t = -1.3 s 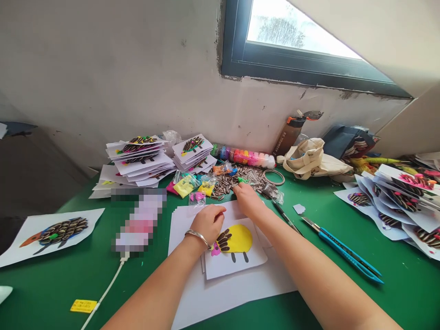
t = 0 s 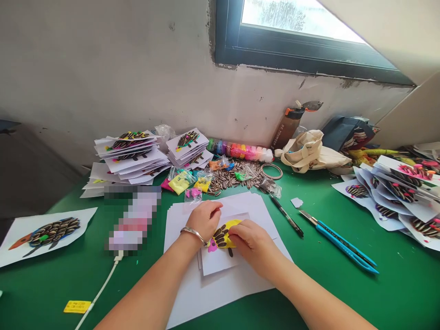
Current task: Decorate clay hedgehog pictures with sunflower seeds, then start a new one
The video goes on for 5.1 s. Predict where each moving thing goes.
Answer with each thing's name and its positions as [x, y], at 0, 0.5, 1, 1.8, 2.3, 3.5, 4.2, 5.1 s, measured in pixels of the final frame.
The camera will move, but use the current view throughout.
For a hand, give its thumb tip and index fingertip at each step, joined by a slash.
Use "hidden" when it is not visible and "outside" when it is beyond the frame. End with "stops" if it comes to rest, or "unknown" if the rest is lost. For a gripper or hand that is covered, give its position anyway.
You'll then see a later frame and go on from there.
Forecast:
right hand: [235, 236]/[228, 240] [236, 235]/[226, 239] [233, 235]/[226, 240] [235, 234]/[232, 242] [234, 235]/[229, 242] [234, 233]/[231, 241] [234, 205]/[228, 209] [240, 239]/[232, 242]

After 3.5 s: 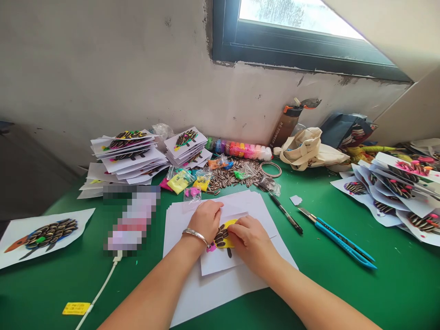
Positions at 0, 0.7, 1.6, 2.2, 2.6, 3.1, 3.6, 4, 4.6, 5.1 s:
left hand: [219, 209]/[225, 207] [215, 207]/[221, 203] [214, 206]/[218, 201] [216, 207]/[222, 203] [213, 210]/[218, 204] [213, 260]/[213, 233] stops
right hand: [234, 231]/[231, 240] [233, 204]/[227, 208] [239, 238]/[232, 241] [235, 238]/[227, 242] [238, 237]/[230, 241] [237, 239]/[228, 241] [234, 236]/[228, 242] [232, 238]/[229, 247] [238, 236]/[233, 242] [236, 238]/[232, 246]

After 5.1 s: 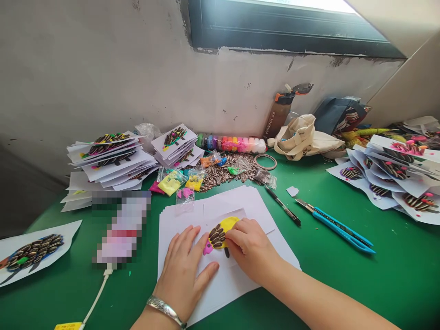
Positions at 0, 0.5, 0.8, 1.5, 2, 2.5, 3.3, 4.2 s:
striped sunflower seed: hidden hidden hidden [228, 220] [225, 243] stops
right hand: [233, 237]/[229, 246] [233, 222]/[228, 227] [212, 192]/[210, 197] [232, 217]/[226, 221] [234, 245]/[224, 248] [231, 242]/[224, 249] [231, 241]/[228, 248] [234, 233]/[230, 238]

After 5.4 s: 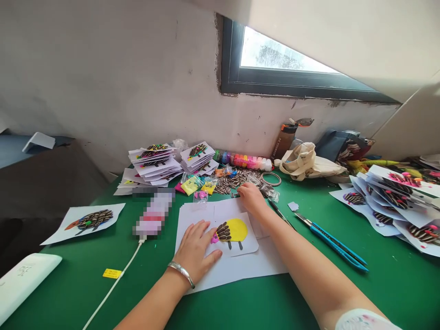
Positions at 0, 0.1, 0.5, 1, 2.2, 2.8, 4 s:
left hand: [217, 250]/[217, 229] [217, 250]/[217, 228] [217, 248]/[216, 225] [221, 244]/[221, 221] stops
right hand: [241, 191]/[237, 194] [245, 194]/[239, 195] [240, 218]/[230, 219] [235, 219]/[228, 221] [235, 218]/[229, 219] [236, 216]/[232, 219] [242, 212]/[239, 212]

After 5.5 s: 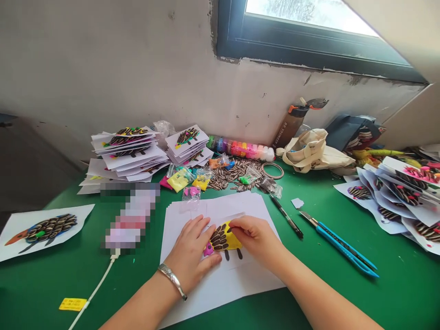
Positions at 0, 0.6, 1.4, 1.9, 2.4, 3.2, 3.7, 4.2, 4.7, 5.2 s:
right hand: [237, 228]/[228, 231] [233, 227]/[226, 231] [236, 228]/[231, 233] [244, 206]/[239, 209] [244, 190]/[241, 193] [239, 235]/[231, 238] [239, 234]/[229, 234] [237, 234]/[227, 236] [235, 236]/[227, 235] [235, 235]/[231, 241]

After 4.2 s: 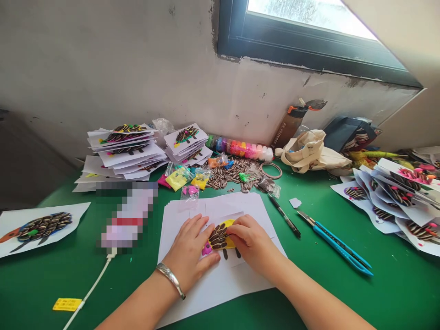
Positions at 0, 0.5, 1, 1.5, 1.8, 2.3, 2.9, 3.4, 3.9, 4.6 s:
right hand: [235, 234]/[225, 235] [233, 235]/[225, 234] [233, 234]/[229, 240] [235, 191]/[233, 196] [233, 187]/[231, 190] [241, 237]/[233, 237] [236, 238]/[229, 242] [232, 240]/[227, 246] [237, 239]/[233, 246] [249, 211]/[243, 213]

